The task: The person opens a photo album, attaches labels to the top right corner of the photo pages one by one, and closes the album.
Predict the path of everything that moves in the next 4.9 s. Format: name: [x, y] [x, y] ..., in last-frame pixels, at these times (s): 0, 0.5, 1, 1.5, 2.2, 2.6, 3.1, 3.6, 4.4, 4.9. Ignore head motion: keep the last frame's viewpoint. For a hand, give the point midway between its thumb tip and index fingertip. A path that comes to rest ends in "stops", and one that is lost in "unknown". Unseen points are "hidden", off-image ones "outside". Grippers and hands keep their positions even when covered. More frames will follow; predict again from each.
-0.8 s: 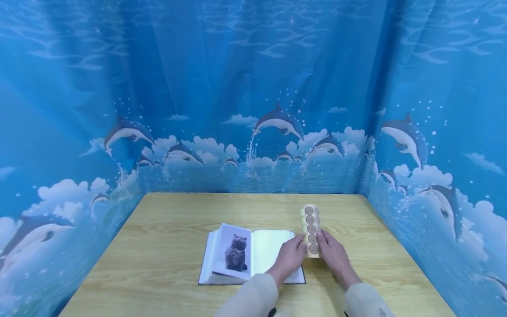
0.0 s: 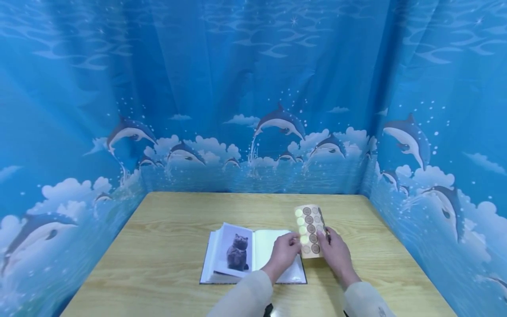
sheet of round stickers: [311, 231] [310, 234] [308, 232] [305, 231] [287, 227] [286, 224] [283, 221] stops
small round peach sticker: [306, 249] [306, 249] [306, 249] [306, 249] hidden hidden hidden hidden [295, 240] [295, 240]
right hand: [323, 229] [325, 231] [323, 229] [319, 227] [300, 239] [296, 240] stops

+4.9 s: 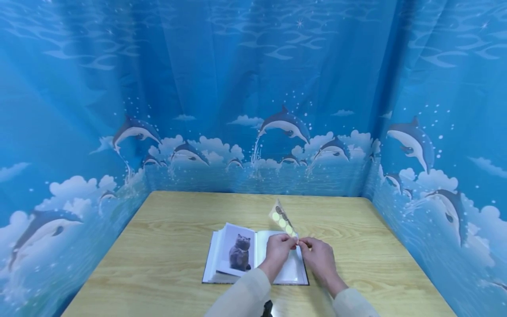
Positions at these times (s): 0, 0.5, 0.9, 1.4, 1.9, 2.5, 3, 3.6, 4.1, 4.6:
sheet of round stickers: [284, 220] [284, 221] [286, 223] [286, 228] [296, 238] [312, 252] stops
small round peach sticker: [298, 241] [298, 242] [301, 241] [304, 240] [315, 234] [313, 235] [309, 235] [302, 235] [296, 235] [289, 234]
left hand: [297, 241] [296, 241] [295, 240] [292, 238] [300, 248] [302, 254] [293, 249] [277, 250] [257, 250] [243, 259]
right hand: [298, 243] [299, 243] [300, 243] [306, 242] [317, 235] [316, 236] [311, 235] [304, 235] [298, 235] [292, 235]

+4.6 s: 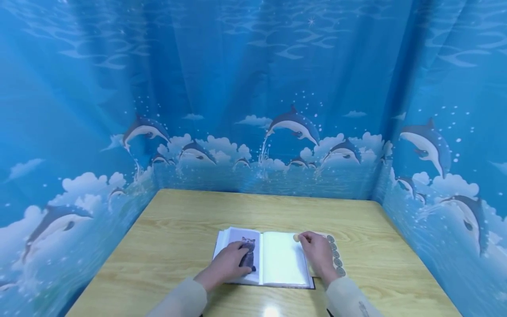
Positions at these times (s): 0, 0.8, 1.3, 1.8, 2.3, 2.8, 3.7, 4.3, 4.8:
small round peach sticker: [296, 237] [281, 234] [268, 232] [260, 230] [256, 230] [253, 233] [252, 237] hidden hidden
right hand: [299, 237] [283, 234] [269, 231] [260, 228] [256, 229] [253, 232] [251, 239] [249, 244] [249, 246]

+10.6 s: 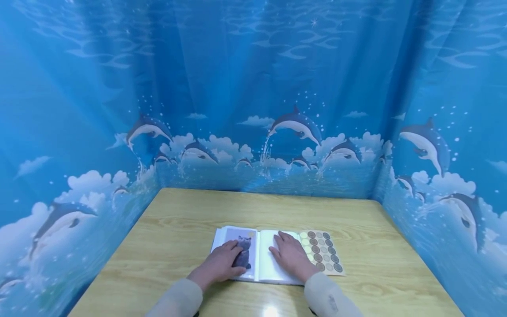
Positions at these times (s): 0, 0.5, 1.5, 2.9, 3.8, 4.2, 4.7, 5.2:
left hand: [243, 260] [241, 258] [226, 254] [218, 256] [212, 252] [213, 252] [217, 256] [213, 253]
right hand: [272, 242] [296, 243] [300, 252] [299, 256] [299, 255] [299, 254] stops

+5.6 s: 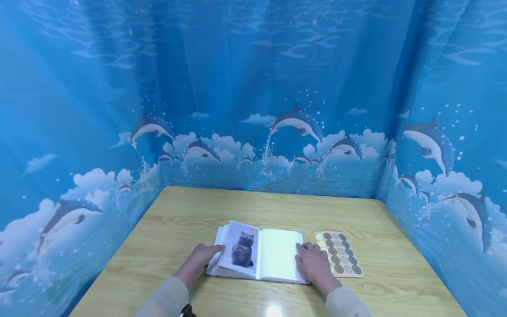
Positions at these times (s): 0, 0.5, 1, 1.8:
left hand: [212, 249] [216, 253] [218, 247] [239, 233]

